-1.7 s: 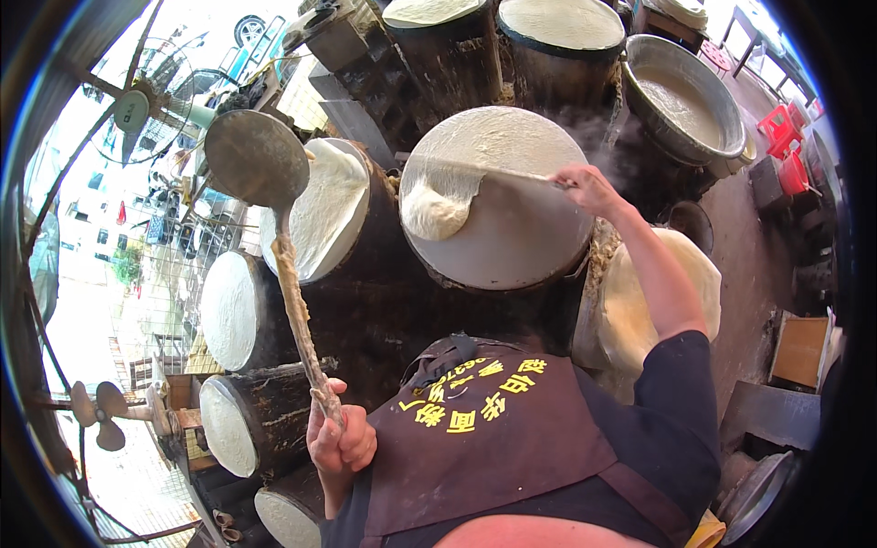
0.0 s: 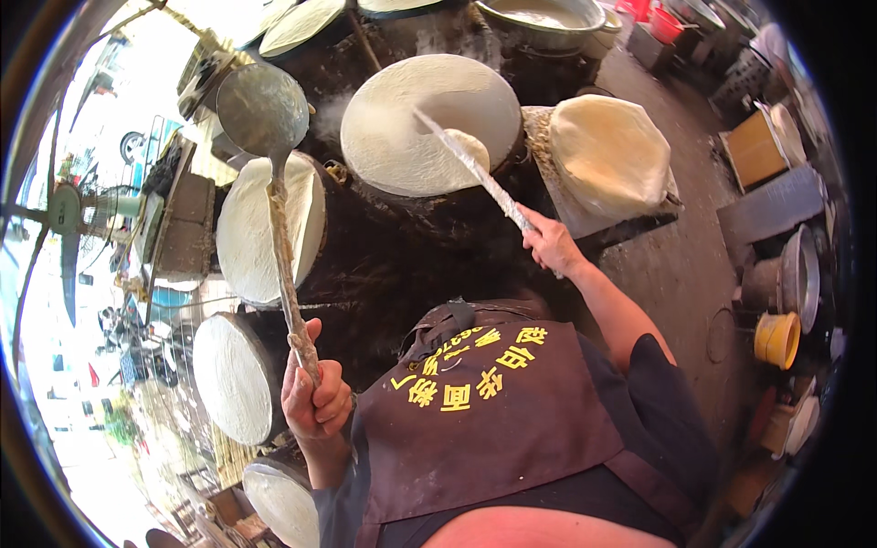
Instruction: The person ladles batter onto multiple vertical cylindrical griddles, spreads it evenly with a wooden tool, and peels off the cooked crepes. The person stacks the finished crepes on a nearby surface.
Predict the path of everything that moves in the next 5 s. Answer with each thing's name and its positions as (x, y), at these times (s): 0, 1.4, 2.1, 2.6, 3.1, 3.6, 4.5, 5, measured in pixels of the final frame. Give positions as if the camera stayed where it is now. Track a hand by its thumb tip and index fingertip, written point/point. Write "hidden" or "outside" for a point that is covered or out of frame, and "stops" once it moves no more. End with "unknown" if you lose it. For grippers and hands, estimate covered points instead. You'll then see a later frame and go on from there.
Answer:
long-handled metal ladle: (277, 199) (384, 108) (389, 110) (384, 122) (385, 161) (409, 178) (441, 180) (385, 289)
long flat wooden spreader: (477, 170) (503, 125) (487, 114) (470, 114) (487, 104) (508, 127) (454, 186) (468, 192)
left hand: (295, 371)/(311, 320) (394, 285)/(405, 241) (398, 264)/(407, 230) (393, 286)/(404, 246) (406, 316)/(414, 277) (418, 278)/(425, 253) (457, 202)/(458, 207) (386, 383)/(385, 355)
right hand: (528, 233)/(517, 204) (544, 152)/(533, 133) (513, 157)/(505, 134) (509, 153)/(495, 128) (520, 141)/(508, 115) (551, 151)/(529, 128) (513, 256)/(503, 222) (511, 226)/(492, 198)

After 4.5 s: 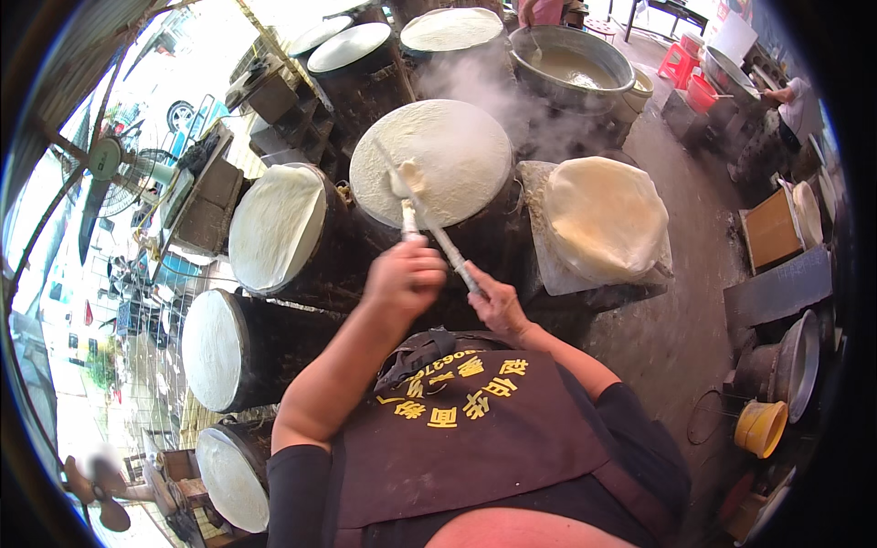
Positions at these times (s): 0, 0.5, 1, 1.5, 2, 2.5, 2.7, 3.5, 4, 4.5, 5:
long-handled metal ladle: (408, 215) (342, 296) (298, 349) (275, 354) (261, 358) (249, 368) (238, 384) (315, 354) (357, 330) (380, 354) outside
long flat wooden spreader: (432, 223) (446, 232) (341, 259) (258, 450) (288, 435) (283, 441) (279, 464) (312, 466) (369, 456) (416, 474) outside
large thin round crepe: (277, 227) (277, 227) (277, 227) (277, 227) (273, 227) (226, 201) (229, 212) (579, 265) (618, 228) (567, 232) (567, 232)
left hand: (419, 237)/(419, 241) (324, 374)/(330, 351) (302, 414)/(303, 389) (283, 411)/(294, 398) (280, 422)/(283, 404) (272, 433)/(272, 413) (265, 455)/(264, 434) (295, 458)/(312, 447) (342, 450)/(369, 425) (413, 466)/(403, 432) outside
right hand: (474, 296)/(470, 263) (480, 270)/(465, 240) (395, 297)/(371, 272) (317, 414)/(289, 407) (297, 241)/(281, 249) (223, 191)/(207, 190) (226, 181)/(205, 169) (620, 243)/(616, 214) (654, 252)/(661, 246) (637, 201)/(641, 187) (464, 525)/(435, 547)

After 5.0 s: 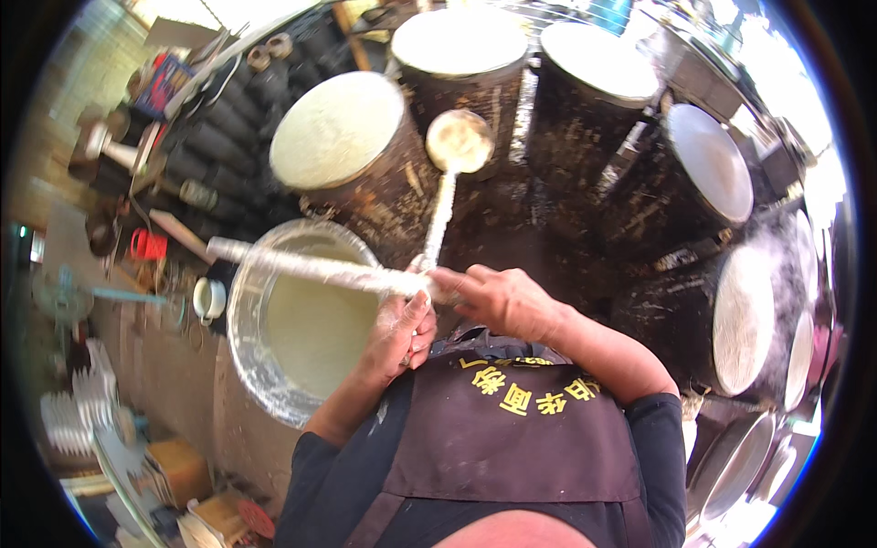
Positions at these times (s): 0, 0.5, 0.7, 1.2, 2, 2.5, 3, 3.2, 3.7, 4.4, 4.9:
long-handled metal ladle: (444, 203) (350, 333) (351, 355) (361, 340) (240, 360) (347, 278) (448, 119) (544, 105) (742, 166) (757, 96) (719, 77)
long flat wooden spreader: (336, 271) (390, 232) (385, 247) (416, 294) (410, 301) (451, 234) (531, 133) (616, 152) (740, 224) (725, 229) (726, 200)
left hand: (421, 292)/(417, 266) (358, 385)/(343, 364) (361, 404)/(349, 382) (371, 375)/(372, 363) (326, 439)/(298, 416) (371, 355)/(358, 331) (421, 188)/(425, 165) (499, 154)/(508, 138) (714, 167)/(712, 170) (725, 103)/(730, 90) (666, 60)/(677, 75)
right hand: (465, 310)/(439, 270) (462, 301)/(451, 274) (461, 306)/(448, 277) (473, 328)/(458, 304) (497, 322)/(468, 302) (514, 275)/(497, 253) (565, 211)/(567, 179) (610, 246)/(624, 219) (707, 281)/(729, 267) (690, 255)/(710, 252) (701, 215)/(715, 217)

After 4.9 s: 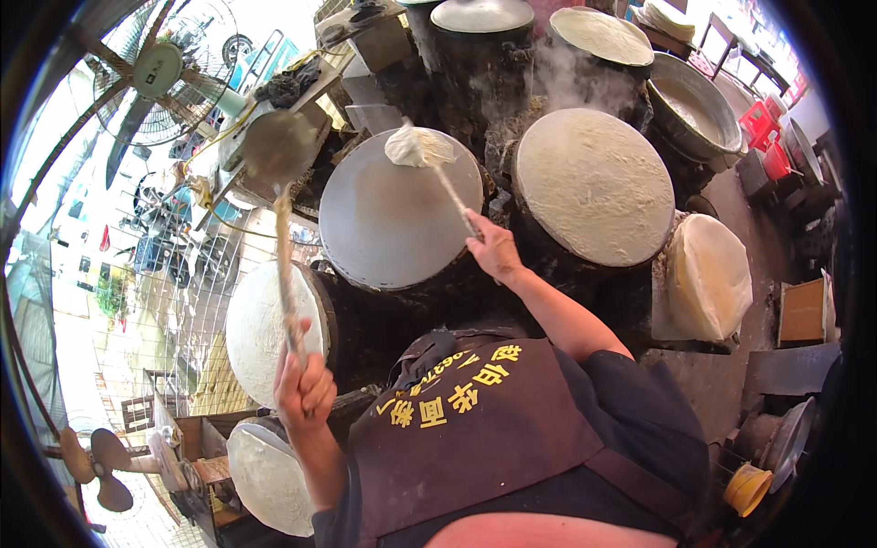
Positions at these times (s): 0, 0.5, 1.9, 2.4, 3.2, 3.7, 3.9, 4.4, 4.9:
long-handled metal ladle: (282, 226) (209, 310) (237, 297) (225, 315) (197, 354) (213, 347) (215, 338) (222, 320) (243, 305)
long flat wooden spreader: (449, 189) (451, 160) (388, 170) (374, 200) (372, 185) (382, 217) (380, 184) (376, 215) (405, 228)
left hand: (285, 357)/(298, 321) (277, 459)/(281, 413) (314, 446)/(318, 399) (320, 460)/(317, 413) (300, 477)/(292, 435) (315, 475)/(311, 434) (316, 467)/(311, 427) (324, 461)/(318, 416) (341, 452)/(337, 402)
right hand: (472, 241)/(471, 212) (470, 212)/(467, 186) (443, 200)/(423, 186) (434, 209)/(409, 201) (433, 184)/(412, 184) (447, 189)/(426, 196) (445, 169)/(428, 172) (446, 176)/(430, 181) (473, 180)/(459, 185)

